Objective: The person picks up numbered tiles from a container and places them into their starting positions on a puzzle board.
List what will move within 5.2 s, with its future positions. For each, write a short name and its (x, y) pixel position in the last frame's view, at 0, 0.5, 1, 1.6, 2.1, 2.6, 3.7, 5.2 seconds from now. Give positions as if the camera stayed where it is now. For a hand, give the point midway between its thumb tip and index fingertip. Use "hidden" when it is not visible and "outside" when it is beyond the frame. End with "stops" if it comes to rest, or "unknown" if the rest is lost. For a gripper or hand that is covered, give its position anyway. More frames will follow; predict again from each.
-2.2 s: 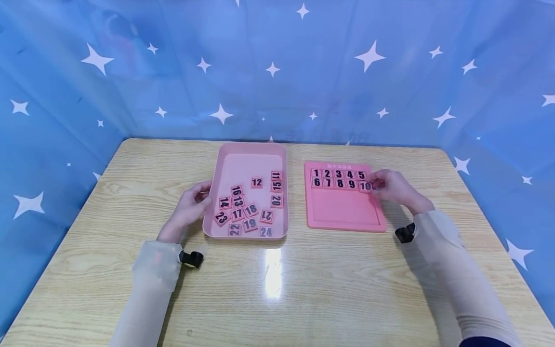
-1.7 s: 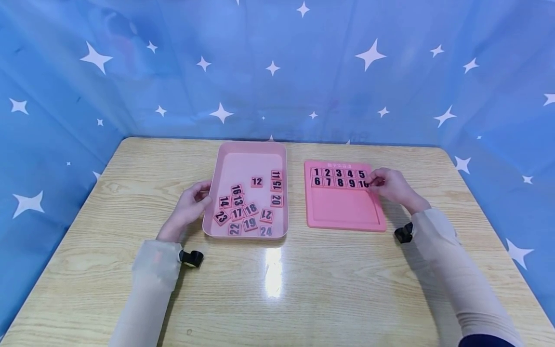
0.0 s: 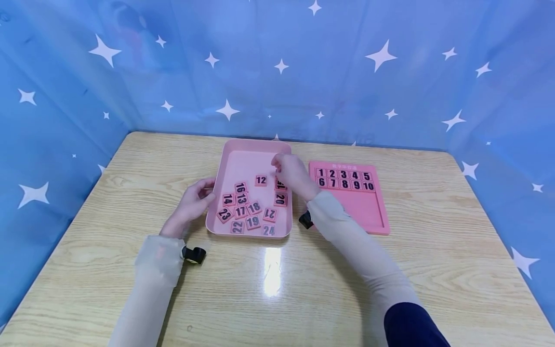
pink number 11 tile: hidden hidden (271, 172) (268, 169) (298, 175) (328, 195) (329, 199) (323, 192)
right hand: (280, 168) (274, 170) (276, 171) (269, 170) (300, 176) (332, 196) (340, 204) (335, 199)

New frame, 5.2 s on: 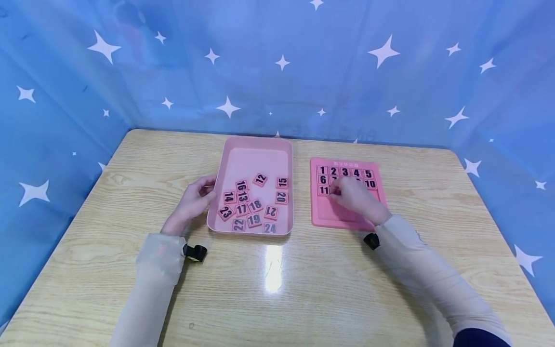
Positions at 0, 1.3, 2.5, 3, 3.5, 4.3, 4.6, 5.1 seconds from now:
pink number 12 tile: (260, 179) (260, 179) (259, 180) (259, 179) (259, 180) (283, 180) (315, 183) (341, 191)
right hand: (336, 197) (269, 167) (268, 173) (268, 178) (268, 181) (291, 180) (322, 184) (348, 192)

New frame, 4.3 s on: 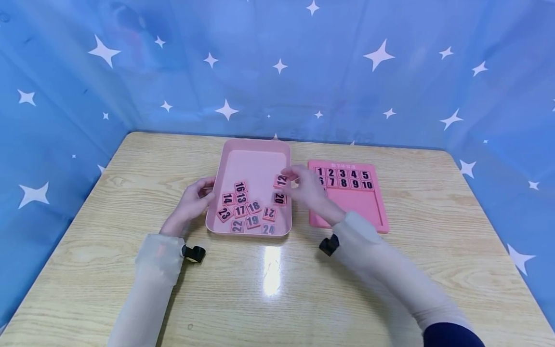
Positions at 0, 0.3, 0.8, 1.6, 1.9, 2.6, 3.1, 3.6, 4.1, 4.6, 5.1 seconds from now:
pink number 12 tile: (281, 181) (312, 183) (338, 191) stops
right hand: (288, 181) (319, 185) (345, 192) (347, 198) (346, 196) (340, 183) (290, 183) (255, 195) (248, 195) stops

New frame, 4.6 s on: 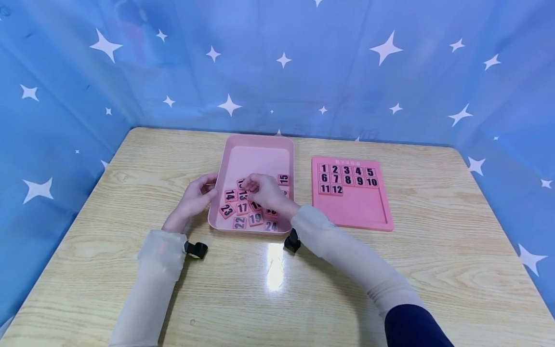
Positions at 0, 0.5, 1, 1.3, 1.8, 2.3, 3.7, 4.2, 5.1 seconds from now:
pink number 13 tile: (243, 196) (243, 195) (244, 195) (245, 194) (273, 183) (334, 189) (354, 202) (354, 197) (350, 190)
right hand: (252, 193) (252, 194) (251, 195) (252, 194) (283, 185) (346, 190) (362, 205) (364, 201) (363, 195)

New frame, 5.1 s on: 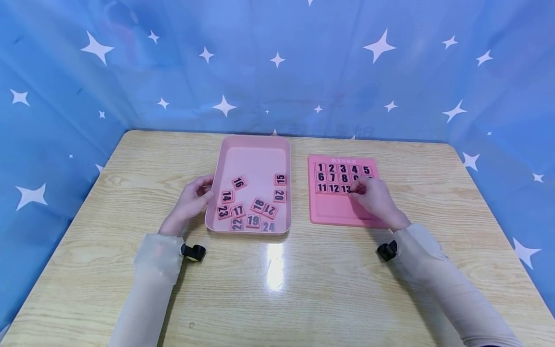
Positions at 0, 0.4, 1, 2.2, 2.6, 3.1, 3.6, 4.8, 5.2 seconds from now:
pink number 14 tile: (227, 197) (227, 197) (227, 197) (226, 197) (227, 194) (247, 182) (305, 173) (362, 198) (362, 199)
right hand: (359, 193) (357, 182) (258, 177) (235, 195) (236, 196) (259, 184) (317, 176) (375, 201) (374, 198)

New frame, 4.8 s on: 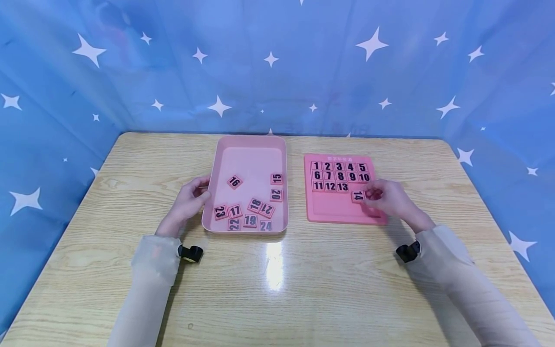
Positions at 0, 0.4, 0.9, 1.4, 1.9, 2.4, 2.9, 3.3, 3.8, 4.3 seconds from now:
right hand: (371, 198) (370, 196) (368, 201) (366, 198) (368, 195) (371, 194) (368, 193) (370, 179) (314, 165) (280, 179)

